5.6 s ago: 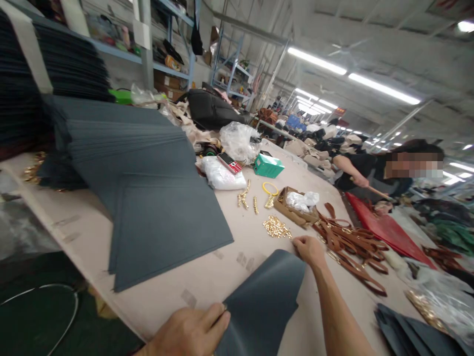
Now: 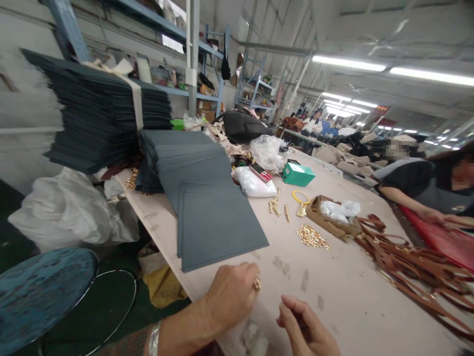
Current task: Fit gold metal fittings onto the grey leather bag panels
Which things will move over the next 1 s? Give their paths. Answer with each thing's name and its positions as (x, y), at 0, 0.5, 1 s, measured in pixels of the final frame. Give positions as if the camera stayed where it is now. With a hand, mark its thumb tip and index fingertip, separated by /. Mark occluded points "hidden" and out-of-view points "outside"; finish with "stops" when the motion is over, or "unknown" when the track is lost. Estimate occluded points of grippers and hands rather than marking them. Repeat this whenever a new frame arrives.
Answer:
grey leather panel: (220, 222) (243, 288) (246, 336)
handful of gold metal fittings: (256, 285) (230, 321) outside
left hand: (249, 277)/(254, 279) (264, 352)/outside outside
right hand: (282, 306)/(281, 301) (263, 299)/(258, 293) (263, 314)/(258, 314)

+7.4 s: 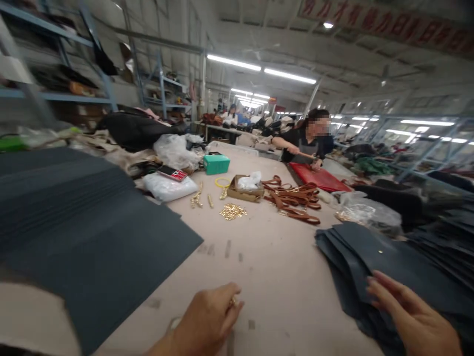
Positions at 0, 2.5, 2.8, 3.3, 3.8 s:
grey leather panel: (122, 262) (164, 293) (161, 311) (183, 323) (185, 335)
handful of gold metal fittings: (234, 301) (168, 326) outside outside outside
left hand: (233, 306)/(238, 305) (176, 322)/(183, 319) (105, 339)/(110, 324) outside/(125, 353) outside
right hand: (374, 286)/(372, 278) (203, 298)/(207, 291) (192, 298)/(192, 300) (201, 329)/(198, 343) (208, 328)/(204, 339)

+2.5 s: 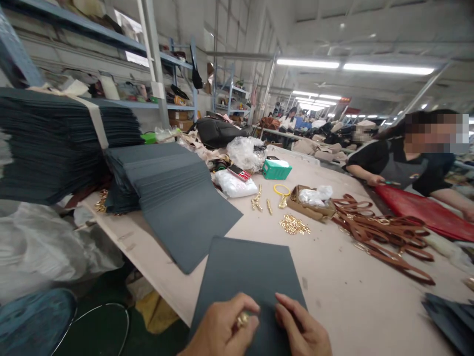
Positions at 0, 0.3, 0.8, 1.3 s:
grey leather panel: (250, 289) (245, 305) (269, 332) (276, 349)
handful of gold metal fittings: (242, 319) (181, 307) (185, 325) outside
left hand: (251, 320)/(254, 320) (199, 301)/(197, 287) (206, 326)/(206, 320) outside
right hand: (276, 310)/(274, 303) (264, 304)/(261, 305) (272, 343)/outside (279, 347)/outside

